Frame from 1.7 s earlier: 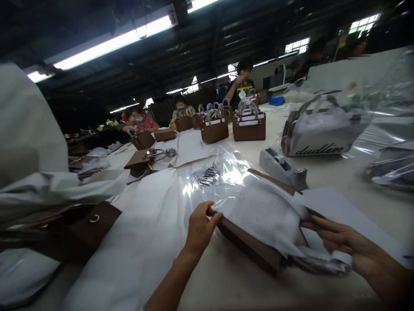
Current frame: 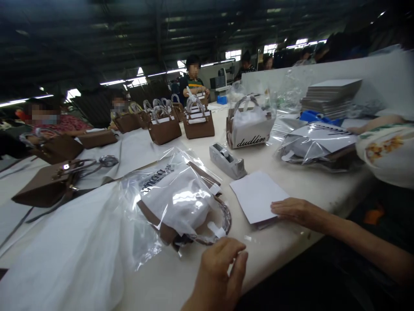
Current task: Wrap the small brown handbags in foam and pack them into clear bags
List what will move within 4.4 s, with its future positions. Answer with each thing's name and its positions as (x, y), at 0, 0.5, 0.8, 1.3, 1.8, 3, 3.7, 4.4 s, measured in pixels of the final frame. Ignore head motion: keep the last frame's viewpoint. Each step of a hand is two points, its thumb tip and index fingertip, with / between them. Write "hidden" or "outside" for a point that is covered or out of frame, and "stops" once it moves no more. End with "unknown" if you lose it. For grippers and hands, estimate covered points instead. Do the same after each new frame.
foam-wrapped brown handbag: (181, 206) (181, 206) (181, 206) (181, 206) (181, 206) (181, 206) (184, 191) (182, 189)
clear printed plastic bag: (165, 199) (165, 199) (163, 195) (153, 191) (160, 197) (162, 201) (164, 195) (164, 194)
white cardboard sheet: (260, 196) (284, 233) (251, 228) (216, 224) (177, 195) (177, 192) (171, 173) (166, 174)
brown-backed cardboard sheet: hidden (263, 200) (263, 200) (263, 200) (263, 200) (284, 194) (229, 220) (226, 211)
left hand: (242, 253)/(248, 248) (257, 254)/(264, 257) (177, 240)/(173, 229) (153, 234)/(157, 227) (181, 228)/(182, 222) (206, 239)/(203, 234) (172, 204)/(172, 195) (173, 207)/(173, 202)

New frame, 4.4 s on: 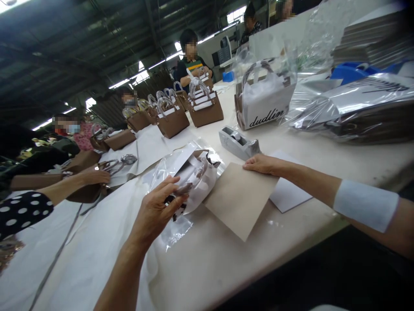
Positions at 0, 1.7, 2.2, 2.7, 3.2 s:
foam-wrapped brown handbag: (193, 180) (184, 181) (184, 183) (162, 181) (164, 239)
clear printed plastic bag: (178, 186) (176, 174) (179, 180) (170, 174) (175, 193)
white cardboard sheet: (176, 166) (167, 171) (165, 173) (152, 183) (129, 202)
brown-backed cardboard sheet: (241, 199) hidden hidden hidden (182, 198)
left hand: (185, 198)/(185, 193) (185, 202)/(182, 191) (176, 176)/(178, 175) (137, 155)/(141, 163) (11, 126)/(19, 139)

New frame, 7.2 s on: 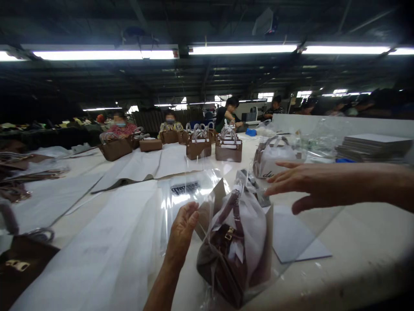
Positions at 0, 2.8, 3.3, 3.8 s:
foam-wrapped brown handbag: (236, 246) hidden hidden (266, 165)
clear printed plastic bag: (246, 233) hidden hidden (263, 162)
white foam strip: (97, 246) (97, 246) (97, 246) (101, 224)
left hand: (197, 213)/(196, 205) (212, 230)/(212, 225) (108, 271)/(99, 271) (117, 205)/(117, 213)

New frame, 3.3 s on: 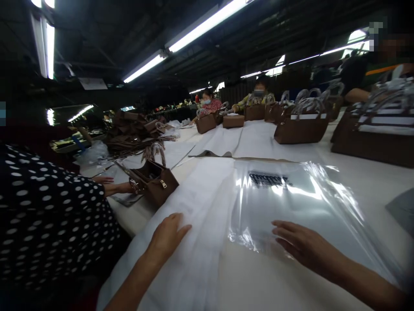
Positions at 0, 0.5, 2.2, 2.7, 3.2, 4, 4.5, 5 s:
white foam strip: (178, 220) (192, 182) (283, 210) (283, 210) (283, 210) (283, 210) (283, 210) (272, 204)
small brown handbag: (378, 134) (378, 134) hidden (351, 130) (338, 221) (316, 297) (311, 252) hidden
left hand: (193, 224)/(188, 219) (204, 175)/(204, 183) unknown
right hand: (281, 240)/(271, 238) (261, 247)/(249, 222) unknown

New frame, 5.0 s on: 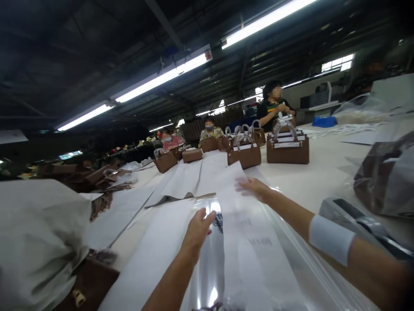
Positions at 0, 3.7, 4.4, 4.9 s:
white foam strip: (249, 238) outside stops
right hand: (238, 184)/(236, 183) outside outside unknown

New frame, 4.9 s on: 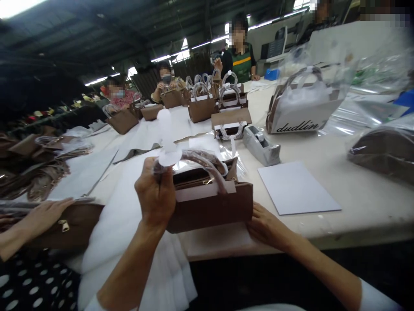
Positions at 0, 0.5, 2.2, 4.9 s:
white foam strip: (217, 240) (217, 240) (184, 147) (225, 161)
small brown handbag: (207, 200) (215, 205) (185, 183) (185, 183)
left hand: (170, 160)/(171, 163) (181, 175)/(180, 177) unknown
right hand: (250, 226)/(240, 222) (258, 232)/(249, 230) (177, 125)/(171, 125) (207, 143)/(212, 146)

